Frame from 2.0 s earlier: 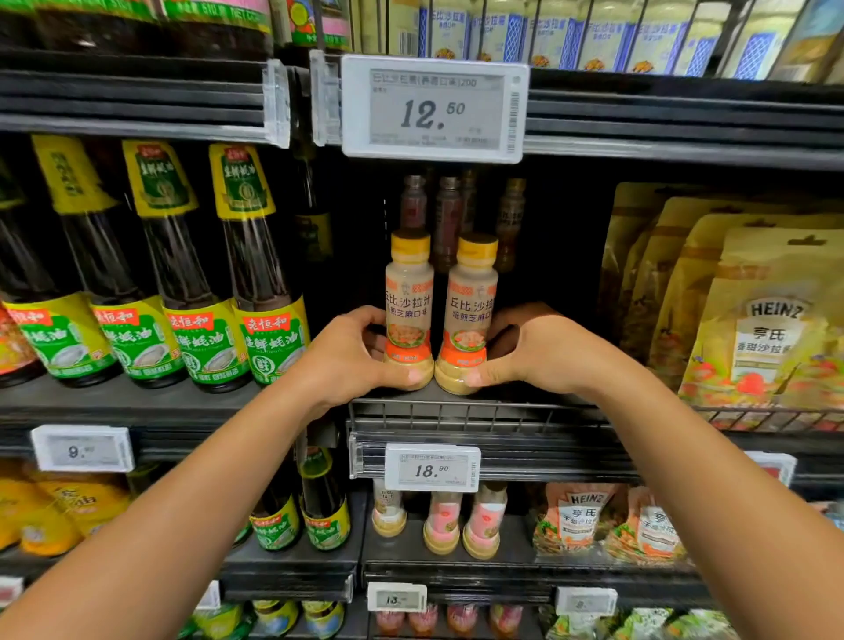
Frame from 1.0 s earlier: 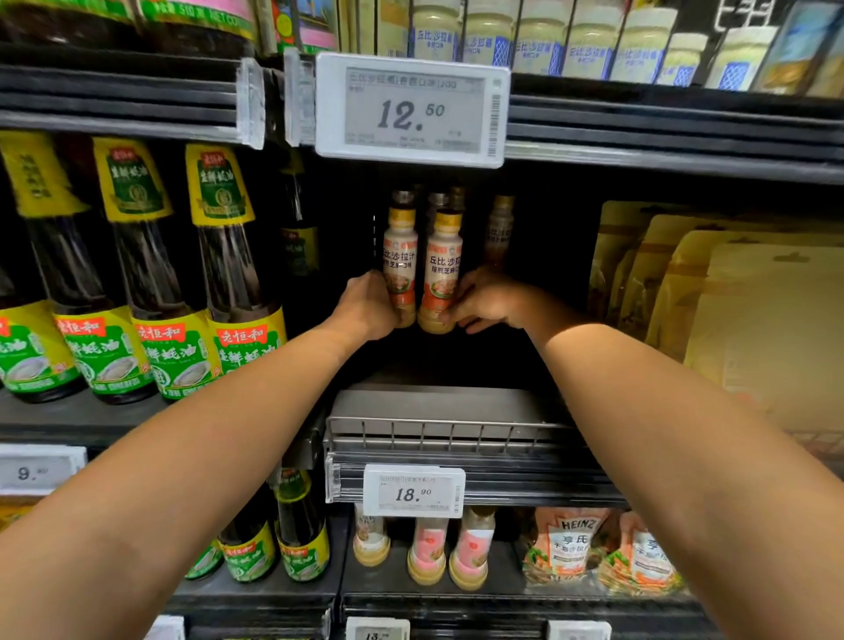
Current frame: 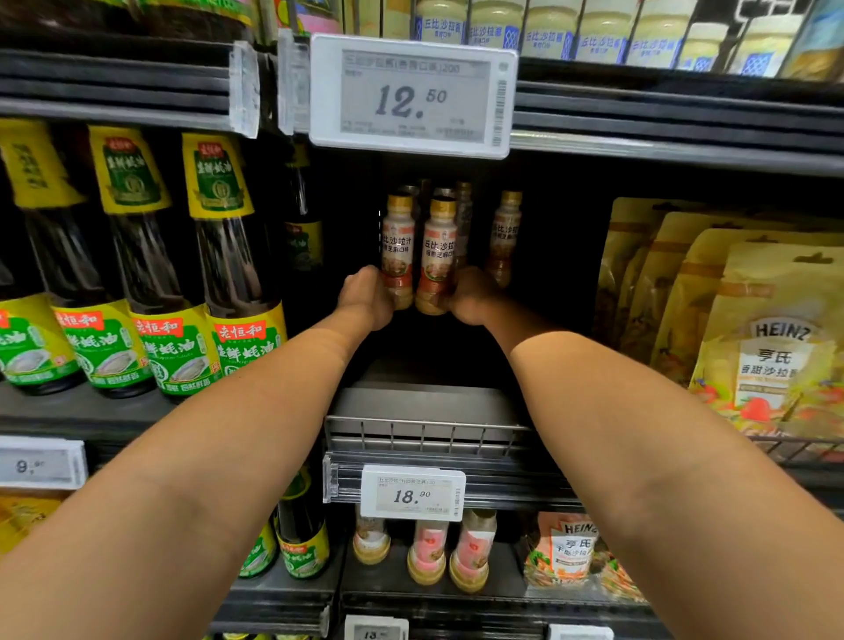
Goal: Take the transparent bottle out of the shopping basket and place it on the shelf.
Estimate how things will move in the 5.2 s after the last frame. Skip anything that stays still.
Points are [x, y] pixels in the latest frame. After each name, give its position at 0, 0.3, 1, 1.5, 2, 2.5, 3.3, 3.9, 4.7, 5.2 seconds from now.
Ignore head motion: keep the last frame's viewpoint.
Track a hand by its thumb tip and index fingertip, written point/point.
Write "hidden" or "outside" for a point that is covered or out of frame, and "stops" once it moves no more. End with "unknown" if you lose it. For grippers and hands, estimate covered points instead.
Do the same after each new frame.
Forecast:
left hand: [382, 296]/[381, 292] [418, 286]/[412, 269] [481, 320]/[489, 300] [803, 555]/[820, 526] outside unknown
right hand: [424, 295]/[432, 283] [429, 299]/[437, 287] [476, 343]/[488, 325] [822, 620]/outside unknown

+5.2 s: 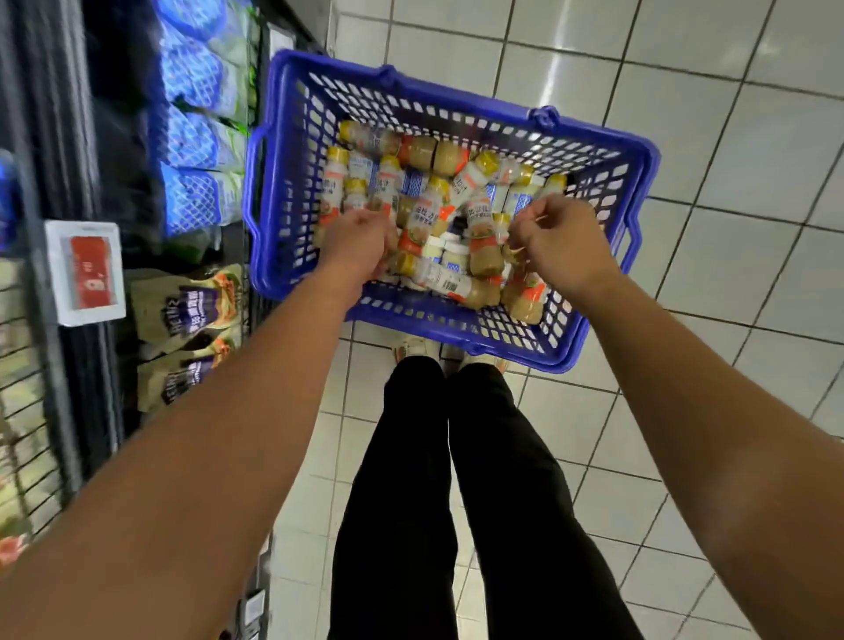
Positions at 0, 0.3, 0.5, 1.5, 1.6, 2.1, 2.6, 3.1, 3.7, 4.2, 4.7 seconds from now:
yellow-capped sesame dressing bottle: [385, 189] [385, 189] [388, 191] [399, 258] [398, 270] [366, 359] hidden hidden hidden hidden hidden
yellow-capped sesame dressing bottle: [483, 235] [483, 235] [480, 232] [497, 295] [505, 307] [543, 391] hidden hidden hidden hidden hidden
left hand: [385, 230]/[392, 223] [385, 205]/[376, 205] [394, 210]/[368, 202] [403, 257]/[390, 261] [402, 267]/[388, 274] [395, 344]/[389, 355] unknown
right hand: [523, 218]/[515, 228] [482, 232]/[489, 229] [478, 249]/[496, 242] [489, 298]/[491, 305] [496, 310]/[498, 316] [531, 411]/[542, 408] unknown

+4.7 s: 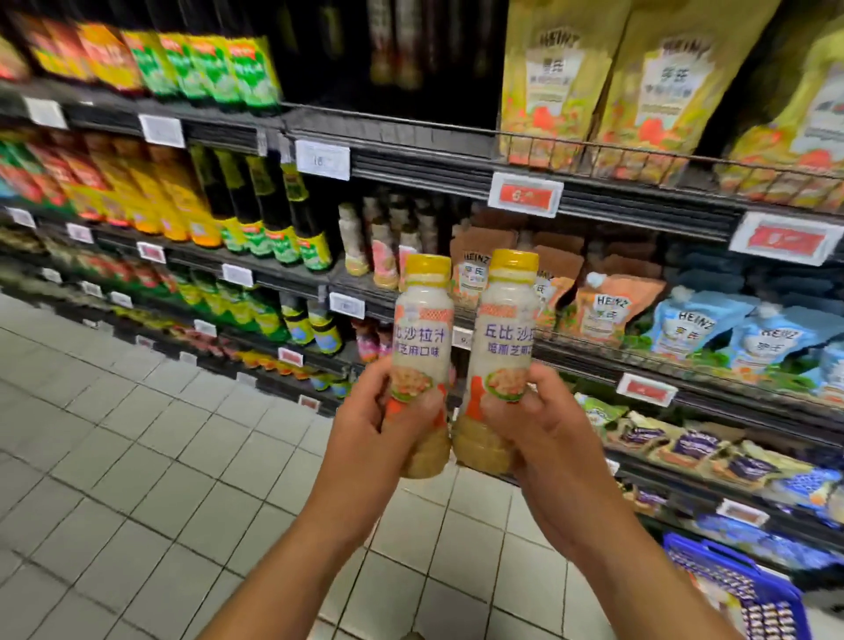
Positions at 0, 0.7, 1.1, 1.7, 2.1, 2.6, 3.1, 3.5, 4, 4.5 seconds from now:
yellow-capped sesame dressing bottle: [422, 366] [347, 156] [342, 64] [338, 1] [348, 19] [366, 43] [379, 53] [408, 44] [429, 37] [435, 30]
yellow-capped sesame dressing bottle: [498, 362] [389, 135] [391, 48] outside [377, 11] [397, 46] [405, 50] [435, 43] [454, 34] [458, 30]
left hand: [443, 396]/[440, 375] [361, 180]/[358, 167] [358, 86]/[357, 81] [358, 35]/[355, 25] [373, 53]/[369, 32] [386, 78]/[389, 55] [387, 109]/[379, 103] [414, 101]/[409, 99] [432, 78]/[431, 69] [440, 62]/[428, 56]
right hand: [477, 401]/[481, 368] [394, 199]/[400, 172] [394, 111]/[401, 99] [373, 32]/[401, 37] [378, 64]/[404, 50] [393, 98]/[423, 75] [407, 115]/[434, 107] [431, 100]/[457, 90] [444, 78]/[475, 68] [448, 73]/[472, 67]

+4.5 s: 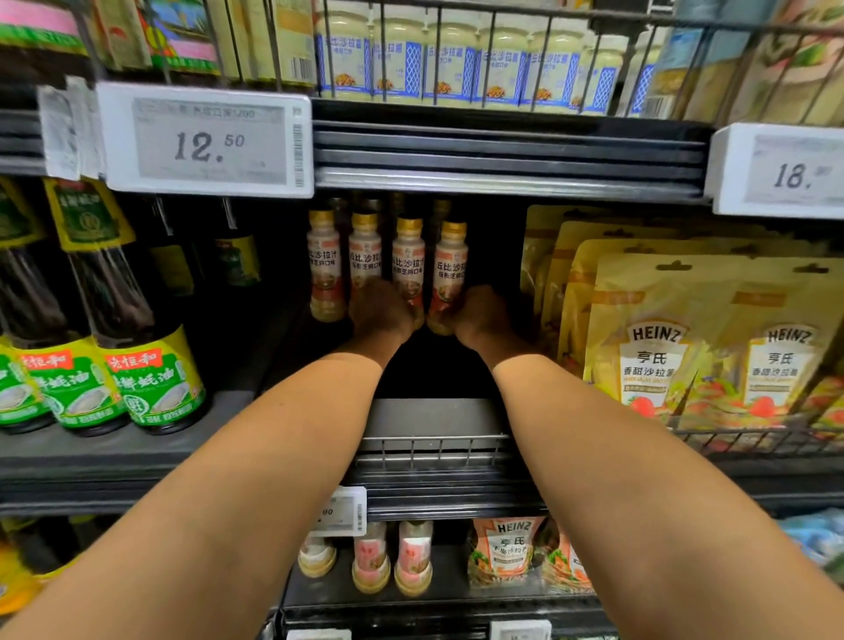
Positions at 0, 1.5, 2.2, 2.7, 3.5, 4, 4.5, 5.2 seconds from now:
left hand: [411, 297]/[389, 287] [572, 372]/[577, 382] outside outside outside outside outside outside
right hand: [430, 311]/[447, 297] [574, 425]/[577, 413] outside unknown

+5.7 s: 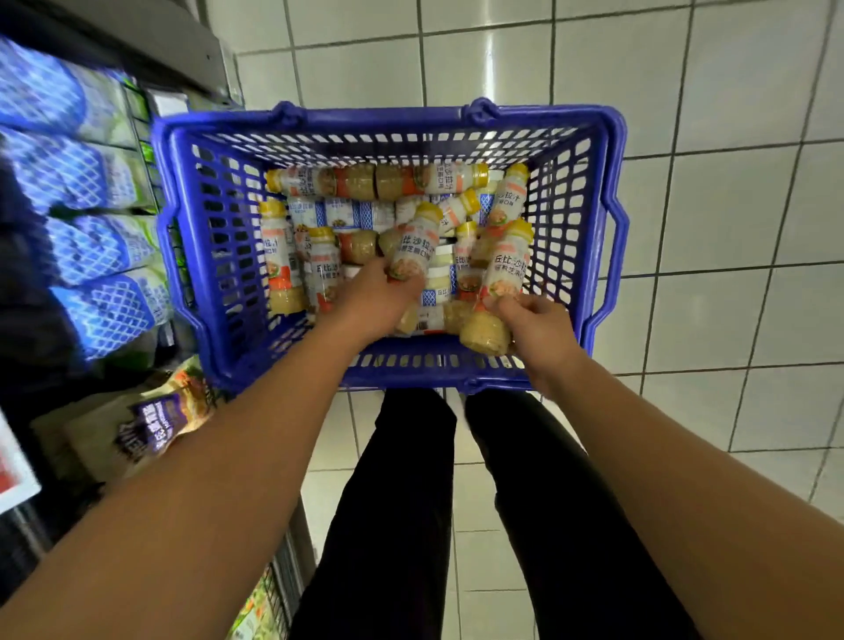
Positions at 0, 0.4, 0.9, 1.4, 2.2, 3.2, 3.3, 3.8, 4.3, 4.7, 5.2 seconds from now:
yellow-capped sesame dressing bottle: [411, 264] [371, 309] hidden hidden hidden hidden hidden hidden hidden hidden hidden
yellow-capped sesame dressing bottle: [498, 286] [537, 319] hidden hidden hidden hidden hidden hidden hidden hidden hidden
left hand: [422, 273]/[407, 268] [427, 346]/[389, 311] unknown
right hand: [484, 301]/[490, 299] [503, 376]/[534, 328] unknown

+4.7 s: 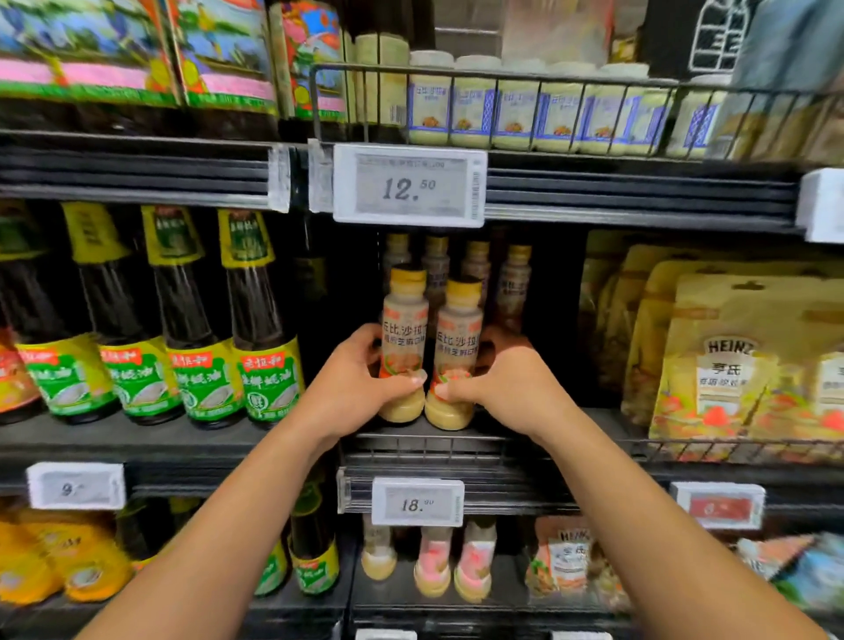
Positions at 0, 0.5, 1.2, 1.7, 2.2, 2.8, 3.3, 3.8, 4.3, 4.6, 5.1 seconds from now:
yellow-capped sesame dressing bottle: [404, 343] [398, 350] [400, 307] [398, 298] [398, 297] [398, 293] [398, 293] hidden hidden hidden hidden
yellow-capped sesame dressing bottle: [455, 352] [453, 352] [440, 307] [438, 303] [438, 301] [438, 298] [438, 298] hidden hidden hidden hidden
left hand: [424, 378]/[406, 335] [415, 416]/[391, 365] [411, 350]/[388, 322] [409, 332]/[382, 319] [408, 334]/[383, 320] [447, 347]/[447, 330] [760, 470]/[753, 449] outside outside outside outside
right hand: [429, 390]/[453, 370] [439, 410]/[457, 385] [426, 352]/[438, 328] [431, 342]/[440, 328] [428, 343]/[438, 333] [456, 354]/[462, 349] [808, 501]/[833, 496] outside unknown

